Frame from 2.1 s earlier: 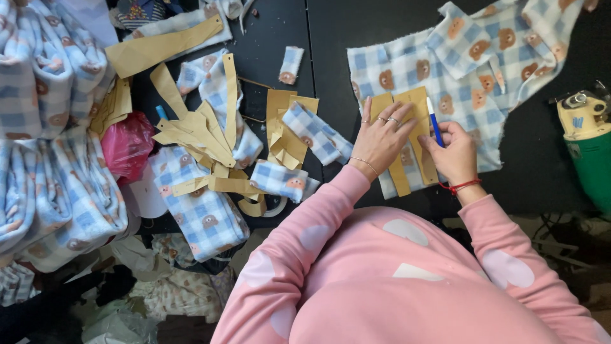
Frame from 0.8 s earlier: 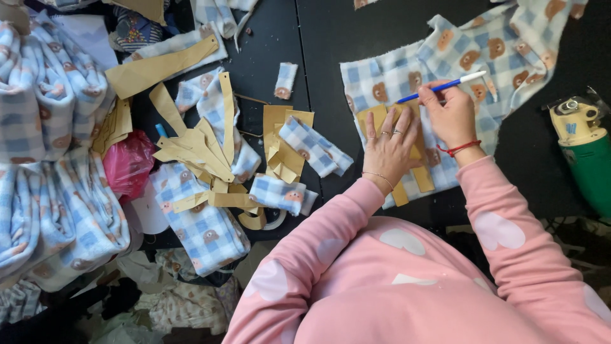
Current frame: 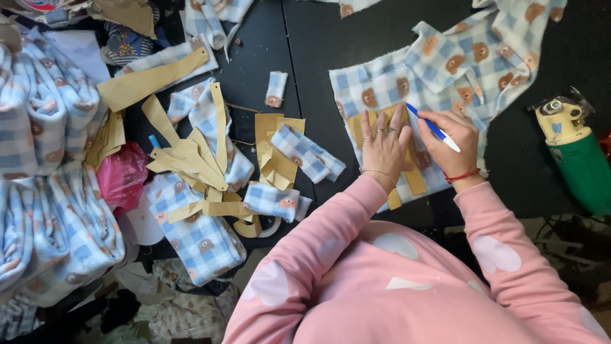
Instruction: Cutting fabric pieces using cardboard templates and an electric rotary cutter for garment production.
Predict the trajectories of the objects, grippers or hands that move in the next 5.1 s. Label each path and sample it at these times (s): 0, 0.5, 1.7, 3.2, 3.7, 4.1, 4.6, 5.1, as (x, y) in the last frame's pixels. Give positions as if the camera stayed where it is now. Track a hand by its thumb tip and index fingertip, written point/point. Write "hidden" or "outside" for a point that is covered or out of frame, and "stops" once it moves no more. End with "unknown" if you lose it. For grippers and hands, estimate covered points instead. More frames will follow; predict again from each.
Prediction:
blue pen with white cap: (432, 127) (510, 144) (488, 140) stops
green electric rotary cutter: (573, 153) (573, 153) (573, 153) (455, 254) (441, 247) (437, 241) (435, 235) (429, 226)
long tapered cardboard template: (375, 162) (377, 158) (282, 94) stops
wide tapered cardboard template: (409, 158) (323, 97) stops
left hand: (409, 167)/(401, 132) (376, 130)/(368, 114) (242, 49)/(231, 35) (393, 220)/(405, 206) (389, 211)/(399, 199) (387, 210)/(398, 200) stops
right hand: (421, 120)/(422, 113) (496, 148)/(515, 155) (355, 64)/(364, 42) (448, 254)/(454, 245) (431, 247)/(443, 237) (428, 242)/(439, 230) (426, 235)/(437, 223) (422, 226)/(433, 214)

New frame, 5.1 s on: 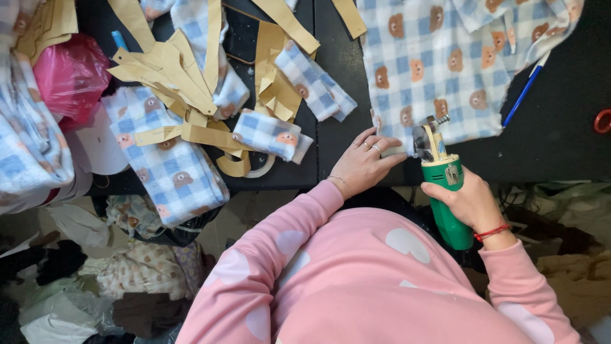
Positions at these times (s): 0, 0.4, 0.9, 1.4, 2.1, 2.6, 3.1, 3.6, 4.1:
green electric rotary cutter: (444, 182) (443, 174) (441, 162) (437, 148) (432, 124) (427, 101) (426, 80) (439, 73) (466, 38)
left hand: (386, 166)/(404, 155) (386, 165)/(403, 156) (387, 165)/(403, 158) (386, 164)/(402, 157) (386, 164)/(402, 159) (386, 164)/(400, 160) (387, 163)/(399, 159) (389, 147)/(392, 142) (364, 159)/(369, 156)
right hand: (426, 186)/(437, 175) (425, 179)/(436, 169) (422, 166)/(434, 156) (420, 152)/(430, 147) (415, 129)/(424, 125) (413, 107)/(420, 108) (412, 85)/(420, 90) (428, 82)/(437, 81) (481, 70)/(469, 33)

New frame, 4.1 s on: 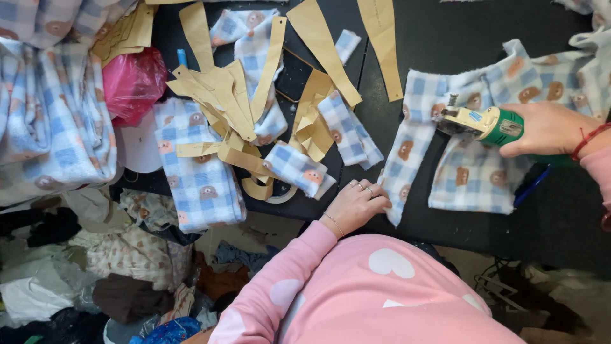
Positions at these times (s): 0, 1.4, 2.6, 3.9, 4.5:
green electric rotary cutter: (498, 127) (440, 120) (487, 293) (487, 278) (487, 264)
checked bear-print fabric strip: hidden (407, 189) (330, 59) stops
left hand: (381, 209)/(387, 207) (396, 218)/(400, 206) (434, 235)/(455, 221) (433, 225)/(457, 229) (433, 226)/(456, 230)
right hand: (504, 153)/(499, 116) (451, 149)/(446, 113) (475, 298)/(479, 295) (473, 281)/(483, 266) (473, 269)/(483, 253)

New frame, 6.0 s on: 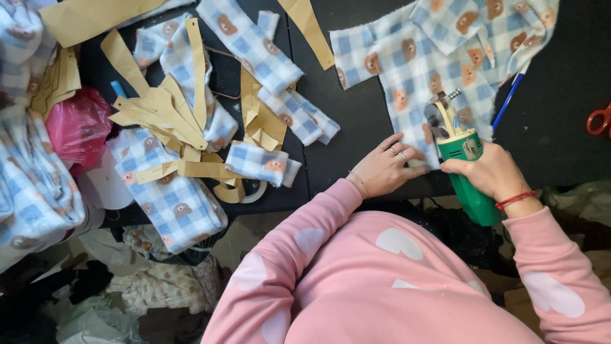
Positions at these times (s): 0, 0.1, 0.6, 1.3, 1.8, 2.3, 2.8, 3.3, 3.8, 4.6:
green electric rotary cutter: (461, 157) (461, 153) (454, 133) (448, 106) (474, 98) (471, 69) (446, 65) (421, 83) (546, 171) (589, 137)
large blue checked bear-print fabric: (442, 69) (442, 69) (442, 69) (442, 69) (442, 69) (442, 69) (442, 69) (442, 69) (442, 69) (488, 52)
checked bear-print fabric strip: hidden hidden hidden hidden hidden hidden hidden (390, 156) outside (294, 7)
left hand: (406, 173)/(428, 169) (407, 173)/(428, 170) (407, 172)/(428, 170) (417, 181)/(428, 168) (394, 174)/(405, 171) (391, 177)/(398, 173) (395, 175)/(401, 174) (391, 185)/(397, 180) outside (368, 55)/(350, 34)
right hand: (445, 166)/(455, 156) (445, 163)/(454, 153) (439, 144)/(453, 139) (434, 118)/(444, 115) (465, 118)/(469, 89) (488, 95)/(466, 60) (461, 90)/(440, 57) (436, 107)/(424, 77) (525, 177)/(520, 184) (555, 160)/(607, 157)

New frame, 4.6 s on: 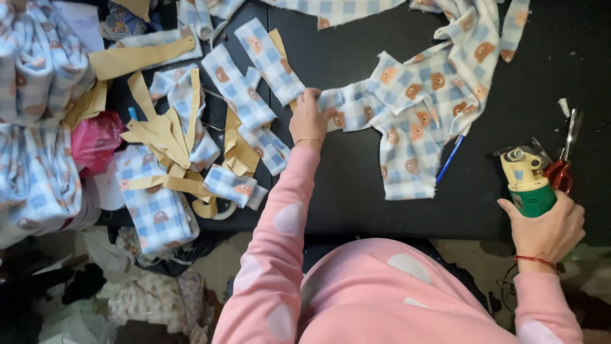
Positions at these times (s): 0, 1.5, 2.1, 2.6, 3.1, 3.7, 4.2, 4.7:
blue pen with white cap: (452, 156) (413, 40) (419, 113) (432, 159) (443, 143) (439, 191) (411, 121) (432, 192)
large blue checked bear-print fabric: (412, 113) (385, 105) (392, 111) (394, 136) (393, 139) (383, 135) (381, 141) (384, 141)
left hand: (332, 109)/(315, 93) (332, 85)/(324, 75) (365, 144)/(354, 144) (375, 180)/(367, 179) (381, 159)/(377, 159) (366, 204)/(364, 195) (340, 132)/(329, 121) (343, 219)/(337, 211)
right hand: (506, 209)/(549, 209) (426, 62)/(425, 53) (417, 131)/(424, 130) (425, 179)/(424, 175) (436, 159)/(438, 158) (429, 201)/(435, 202) (407, 132)/(409, 127) (432, 212)/(425, 200)

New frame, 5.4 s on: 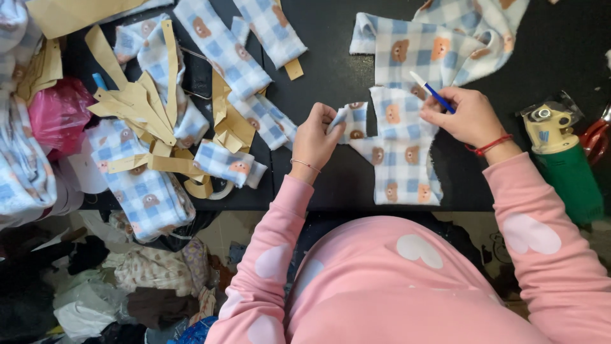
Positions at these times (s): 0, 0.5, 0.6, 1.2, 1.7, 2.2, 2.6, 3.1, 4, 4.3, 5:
blue pen with white cap: (432, 93) (428, 89) (421, 98) (431, 162) (422, 192) (452, 60) (448, 77) (434, 89) (404, 160) (413, 171) (404, 167)
large blue checked bear-print fabric: (406, 110) (410, 111) (410, 113) (415, 111) (408, 122) (412, 126) (415, 109) (417, 104) (417, 96) (422, 98) (407, 103)
left hand: (343, 124)/(331, 120) (398, 155)/(402, 151) (402, 171)/(408, 164) (388, 190)/(384, 183) (388, 216)/(381, 208) (390, 73)/(375, 48) (391, 66)/(383, 46) (389, 104)/(384, 98) (371, 165)/(368, 145) (357, 151)/(356, 145) (322, 160)/(305, 150)
right hand: (421, 116)/(429, 104) (421, 113)/(430, 95) (419, 120)/(430, 103) (424, 178)/(431, 170) (421, 202)/(424, 195) (447, 79)/(460, 64) (442, 87)/(452, 80) (425, 118)/(434, 112) (403, 166)/(408, 178) (405, 184)/(400, 188) (401, 181)/(395, 185)

